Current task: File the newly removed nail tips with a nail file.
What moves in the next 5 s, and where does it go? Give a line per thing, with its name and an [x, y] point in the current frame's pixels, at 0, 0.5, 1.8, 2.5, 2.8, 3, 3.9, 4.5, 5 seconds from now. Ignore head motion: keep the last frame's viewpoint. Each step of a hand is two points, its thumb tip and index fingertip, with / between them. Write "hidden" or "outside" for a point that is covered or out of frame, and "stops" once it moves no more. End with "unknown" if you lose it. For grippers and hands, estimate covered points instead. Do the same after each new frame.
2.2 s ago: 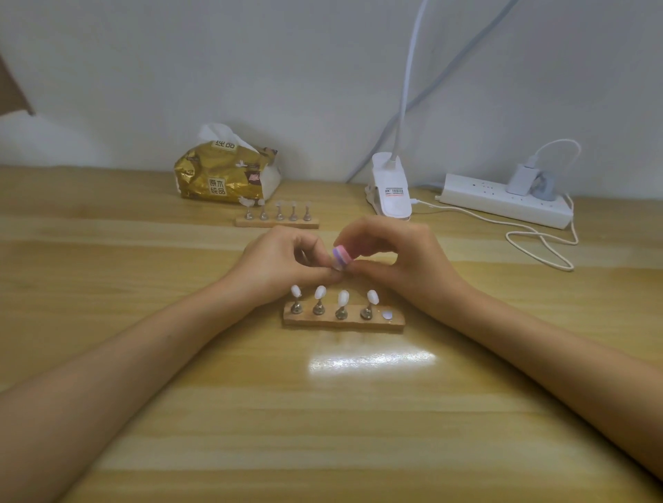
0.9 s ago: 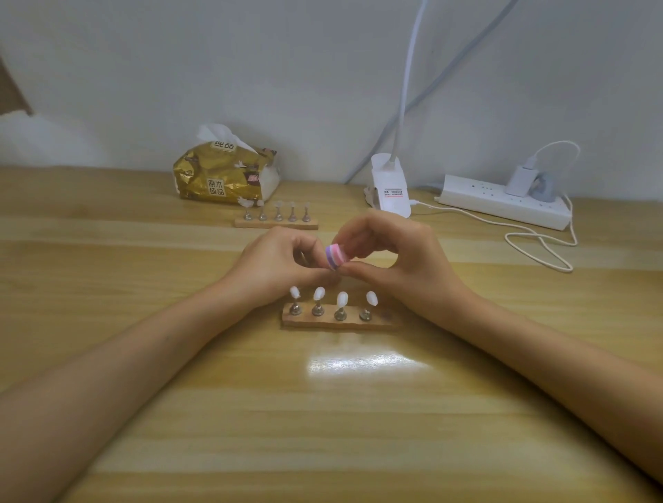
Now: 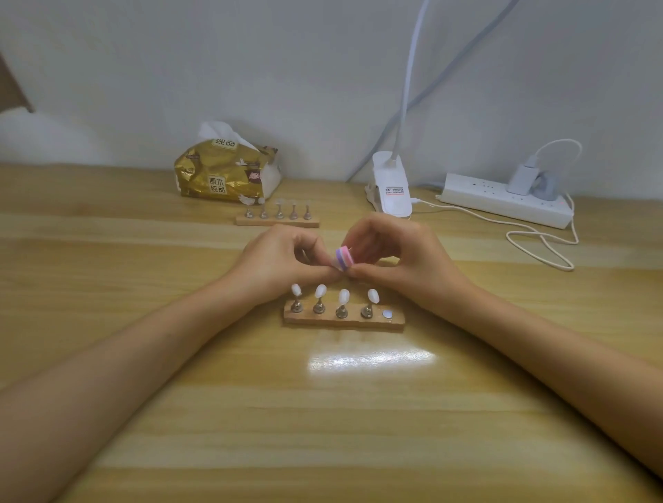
pink and purple nail buffer: [344, 258] [340, 254] [327, 252] [345, 260] [346, 259] [335, 250] [377, 230] [365, 242] [343, 246]
right hand: [341, 260]/[349, 251] [339, 256]/[345, 245] [327, 253]/[331, 246] [341, 257]/[349, 251] [343, 257]/[353, 250] [335, 251]/[345, 244] [373, 240]/[383, 221] [364, 249]/[370, 234] [342, 249]/[346, 240]

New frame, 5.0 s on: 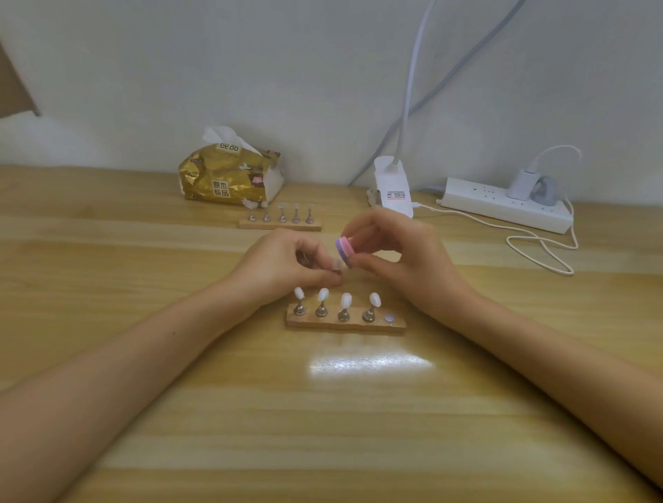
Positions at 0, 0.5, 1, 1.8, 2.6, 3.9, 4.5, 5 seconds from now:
left hand: [346, 281]/[337, 276] [348, 279]/[337, 275] [348, 279]/[342, 272] [354, 273]/[337, 268] stops
right hand: [344, 253]/[348, 244] [351, 261]/[345, 250] [346, 263]/[339, 250] [342, 261]/[343, 250] [337, 258]/[343, 252] [350, 257]/[337, 245] [344, 264]/[331, 250] [347, 258]/[335, 246]

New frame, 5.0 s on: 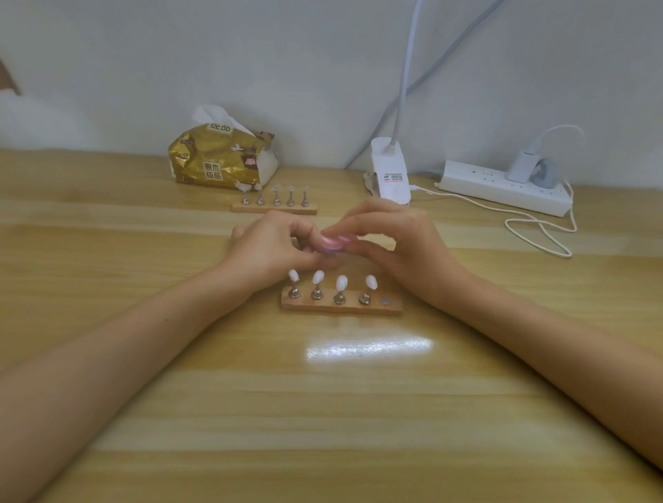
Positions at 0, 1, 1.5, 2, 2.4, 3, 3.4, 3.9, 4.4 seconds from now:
pink and purple nail buffer: [335, 244] [328, 261] [359, 203] [362, 217] [363, 217] [347, 242] stops
left hand: [346, 254]/[328, 254] [347, 254]/[334, 254] [347, 256]/[329, 252] [347, 265]/[343, 254] [342, 269]/[345, 255] [341, 263]/[331, 260] stops
right hand: [343, 241]/[331, 228] [335, 258]/[322, 248] [363, 213]/[358, 197] [363, 219]/[360, 209] [362, 220]/[360, 213] [351, 253]/[351, 233] [353, 249]/[353, 231] stops

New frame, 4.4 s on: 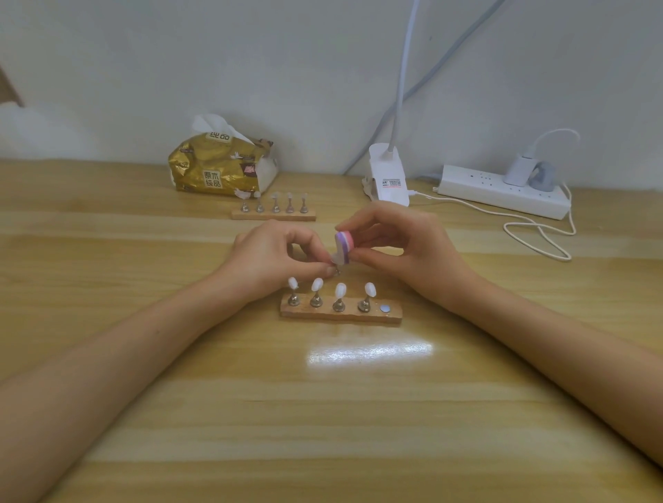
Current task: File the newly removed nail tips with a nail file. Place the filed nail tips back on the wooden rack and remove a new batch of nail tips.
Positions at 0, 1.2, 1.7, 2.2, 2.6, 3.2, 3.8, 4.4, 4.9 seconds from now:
pink and purple nail buffer: [344, 247] [344, 254] [341, 247] [343, 250] [360, 224] [377, 247] stops
white nail tip on metal stand: [337, 262] [334, 260] [333, 260] [334, 260] [333, 260] [332, 267] [387, 293] [389, 302] outside
wooden rack with white nail tips: [341, 311] [341, 311] [341, 311] [341, 311] [341, 311] [341, 311] [341, 311] [342, 313] outside
left hand: [339, 269]/[327, 267] [344, 270]/[332, 266] [343, 270]/[329, 268] [344, 270]/[330, 268] [342, 269]/[336, 262] [338, 276]/[341, 261] [329, 260]/[337, 261] [325, 259]/[336, 263] [534, 317]/[535, 316]
right hand: [353, 253]/[347, 236] [346, 257]/[349, 247] [345, 253]/[348, 241] [346, 257]/[351, 241] [357, 224]/[358, 221] [334, 270]/[326, 261] [388, 298]/[385, 287] [388, 329]/[381, 304] outside

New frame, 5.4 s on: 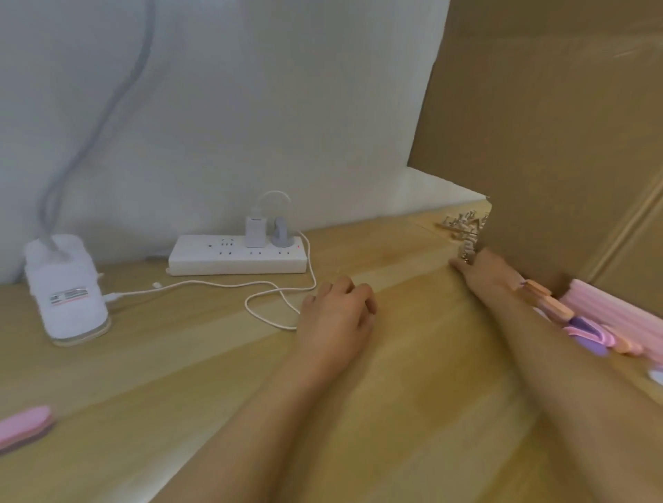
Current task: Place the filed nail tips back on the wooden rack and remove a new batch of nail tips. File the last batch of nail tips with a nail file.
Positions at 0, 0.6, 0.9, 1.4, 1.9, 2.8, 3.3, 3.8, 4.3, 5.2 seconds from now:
pink and purple nail buffer: [21, 428] [21, 428] [21, 428] [21, 428] [40, 408] outside outside outside outside outside
wooden rack with white nail tips: [467, 249] [466, 233] hidden hidden hidden hidden hidden hidden hidden hidden
left hand: [370, 308]/[373, 302] [365, 309]/[374, 307] [377, 291]/[379, 293] outside outside outside outside outside outside outside
right hand: [452, 258]/[473, 268] [453, 250]/[467, 241] [407, 260]/[405, 255] [68, 439]/[44, 383] [17, 429]/[19, 419] outside outside outside outside outside

